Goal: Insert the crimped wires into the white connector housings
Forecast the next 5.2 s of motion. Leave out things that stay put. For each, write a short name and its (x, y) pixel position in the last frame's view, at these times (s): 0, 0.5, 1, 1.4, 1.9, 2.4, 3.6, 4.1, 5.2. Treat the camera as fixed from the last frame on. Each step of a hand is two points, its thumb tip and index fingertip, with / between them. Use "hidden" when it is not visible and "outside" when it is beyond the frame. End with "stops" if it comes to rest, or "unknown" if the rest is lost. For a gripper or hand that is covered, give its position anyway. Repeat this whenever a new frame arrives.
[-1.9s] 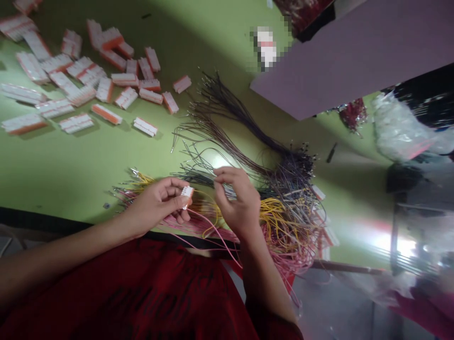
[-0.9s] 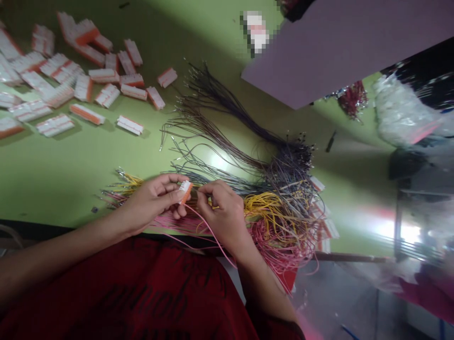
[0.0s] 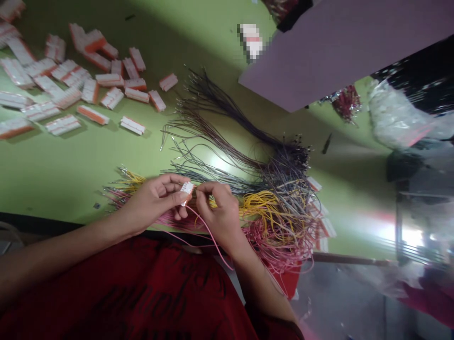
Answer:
white and orange connector housing: (186, 193) (189, 190) (188, 193) (188, 194) (182, 182) (186, 179) stops
pink crimped wire: (214, 242) (215, 239) (213, 245) (213, 248) (214, 230) (225, 237) (216, 231) stops
yellow crimped wire: (196, 190) (201, 183) (201, 188) (200, 189) (207, 185) hidden hidden hidden hidden
gray crimped wire: hidden hidden hidden hidden (205, 148) (194, 185) (197, 183) stops
left hand: (193, 195)/(190, 185) (196, 194)/(192, 183) (195, 197)/(192, 186) (196, 197)/(191, 187) (190, 183)/(185, 176) stops
right hand: (199, 190)/(196, 202) (200, 189)/(195, 193) (201, 192)/(195, 200) (200, 193)/(194, 202) (206, 145)/(203, 149) (205, 181)/(199, 183) (201, 183)/(198, 195) (196, 181)/(193, 190) (196, 182)/(196, 191)

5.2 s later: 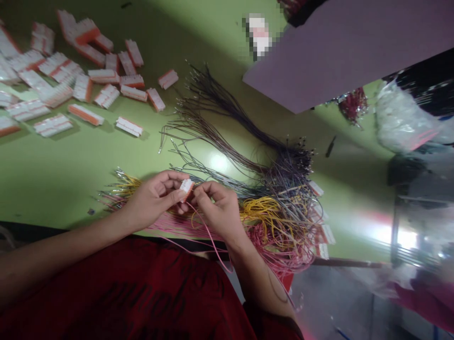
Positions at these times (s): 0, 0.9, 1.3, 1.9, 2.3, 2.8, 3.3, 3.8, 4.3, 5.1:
white and orange connector housing: (186, 188) (185, 188) (185, 173) (186, 174) (188, 175) (189, 176) (194, 179) (197, 181) stops
pink crimped wire: (214, 243) (214, 244) (229, 232) (232, 239) (226, 237) (226, 229) (226, 233) (222, 237) (224, 244) (219, 238)
gray crimped wire: (195, 187) (194, 185) (203, 172) hidden hidden hidden hidden hidden hidden hidden
brown crimped wire: hidden hidden hidden (282, 79) (200, 187) (218, 175) (207, 187) (206, 189) (205, 187) (205, 183)
left hand: (190, 190)/(187, 180) (191, 191)/(188, 181) (195, 178)/(186, 168) (194, 175)/(188, 168) (195, 176)/(190, 168) (198, 179)/(191, 168) (205, 180)/(195, 169) (204, 182)/(198, 170) (204, 187)/(199, 176) (203, 185)/(197, 175)
right hand: (195, 189)/(195, 198) (194, 187)/(193, 197) (225, 148)/(220, 160) (277, 120)/(274, 116) (203, 189)/(196, 193) (226, 178)/(218, 181) (215, 188)/(210, 200) (212, 188)/(209, 200) (206, 189)/(203, 199) (205, 188)/(201, 195)

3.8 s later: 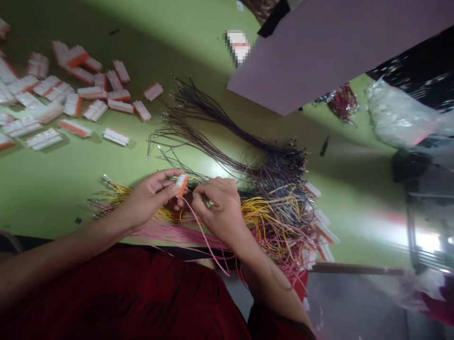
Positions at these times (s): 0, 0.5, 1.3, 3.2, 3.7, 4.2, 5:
white and orange connector housing: (75, 127) (75, 127) (75, 127) (43, 107) (20, 125) (118, 189) (149, 212)
white and orange connector housing: (116, 137) (116, 137) (116, 137) (29, 115) (48, 167) (98, 225) (122, 245)
pink crimped wire: hidden hidden hidden hidden (177, 253) (175, 311) (161, 231)
left hand: (187, 185)/(184, 174) (188, 190)/(185, 179) (188, 188)/(183, 179) (40, 112)/(45, 111) (30, 127)/(33, 124) (115, 185)/(115, 185) (150, 214)/(157, 196)
right hand: (198, 191)/(195, 204) (192, 192)/(189, 202) (191, 191)/(188, 199) (192, 234)/(184, 233) (187, 228)/(182, 228) outside (165, 231)/(158, 237)

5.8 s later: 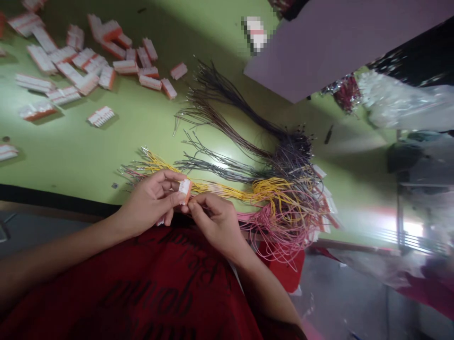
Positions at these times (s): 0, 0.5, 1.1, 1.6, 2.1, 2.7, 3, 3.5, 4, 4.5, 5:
white and orange connector housing: (184, 191) (170, 189) (177, 197) (189, 202) (186, 199) (191, 186) (192, 188) (195, 193) (196, 192) (194, 183) (200, 187)
white and orange connector housing: (161, 220) hidden hidden hidden hidden (165, 215) (165, 214) (168, 217) (168, 214) (167, 211) (172, 213)
pink crimped wire: (191, 202) (189, 207) (193, 221) (198, 230) (192, 234) (207, 215) (207, 219) (210, 219) (213, 219) (209, 218) (214, 216)
yellow crimped wire: hidden hidden (210, 188) (201, 180) (218, 194) (207, 186) (205, 187) (204, 186) (205, 186) (216, 194) (219, 202)
left hand: (192, 193)/(182, 182) (179, 192)/(170, 184) (180, 201)/(181, 192) (189, 205)/(185, 177) (191, 205)/(192, 185) (194, 187)/(195, 178) (195, 187)/(195, 179) (200, 193)/(199, 185) (202, 194)/(201, 185) (199, 184)/(199, 173) (205, 188)/(201, 170)
right hand: (190, 202)/(185, 210) (196, 190)/(192, 198) (219, 194)/(212, 196) (208, 182)/(200, 181) (231, 203)/(228, 202) (213, 187)/(208, 187) (211, 187)/(207, 192) (205, 186)/(202, 193) (204, 187)/(203, 193) (221, 149)/(213, 153) (217, 153)/(211, 156)

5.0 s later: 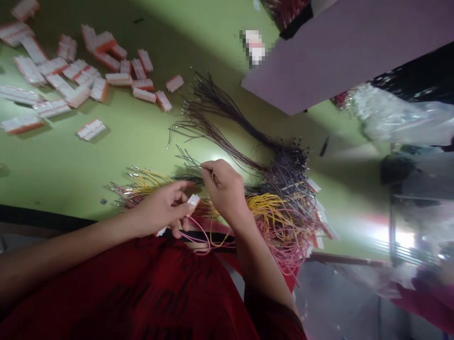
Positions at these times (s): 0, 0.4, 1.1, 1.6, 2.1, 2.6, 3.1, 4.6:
white and orange connector housing: (192, 203) (190, 189) (188, 186) (188, 188) (188, 186) (188, 185) (189, 186) (197, 185)
white and orange connector housing: (162, 230) (164, 220) (164, 214) (163, 214) (164, 213) (164, 212) (165, 214) (171, 210)
pink crimped wire: (205, 235) (204, 232) (206, 221) (204, 224) (204, 220) (205, 219) (207, 221) (212, 218)
yellow crimped wire: (211, 220) hidden hidden hidden (203, 213) (202, 210) (203, 211) hidden
gray crimped wire: (201, 167) (199, 191) (200, 187) (200, 188) (197, 182) (198, 180) (198, 181) (205, 182)
left hand: (196, 205)/(194, 183) (192, 190)/(189, 170) (194, 187)/(192, 177) (192, 189)/(194, 179) (193, 189)/(193, 178) (192, 188)/(193, 177) (196, 188)/(194, 177) (202, 186)/(202, 177)
right hand: (210, 169)/(204, 172) (209, 189)/(204, 191) (209, 187)/(202, 193) (204, 187)/(200, 195) (199, 184)/(197, 191) (197, 183)/(196, 188) (198, 182)/(197, 188) (204, 182)/(202, 188)

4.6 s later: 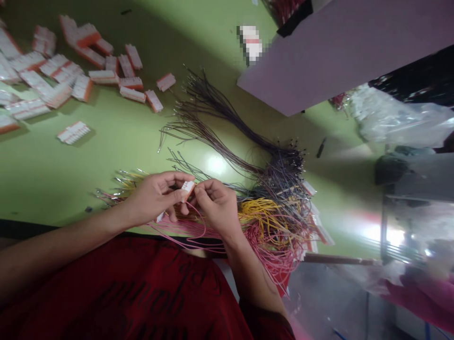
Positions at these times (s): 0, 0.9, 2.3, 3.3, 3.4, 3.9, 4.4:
white and orange connector housing: (187, 190) (182, 178) (183, 179) (183, 178) (183, 178) (184, 178) (184, 182)
white and orange connector housing: (159, 217) (159, 208) stops
pink crimped wire: (203, 226) (202, 228) (202, 220) (204, 213) (203, 212) (202, 216) (201, 216)
gray crimped wire: (196, 186) (201, 167) hidden hidden hidden hidden hidden
brown crimped wire: hidden (217, 146) (211, 171) (196, 185) (198, 185) (197, 182) (193, 181)
left hand: (192, 192)/(193, 181) (188, 180)/(185, 170) (191, 182)/(188, 172) (189, 181)/(187, 169) (189, 182)/(188, 168) (190, 181)/(189, 169) (186, 183)/(189, 174)
right hand: (196, 186)/(194, 193) (225, 152)/(219, 155) (215, 178)/(213, 179) (202, 186)/(197, 193) (206, 185)/(201, 192) (205, 182)/(200, 189) (194, 181)/(191, 191)

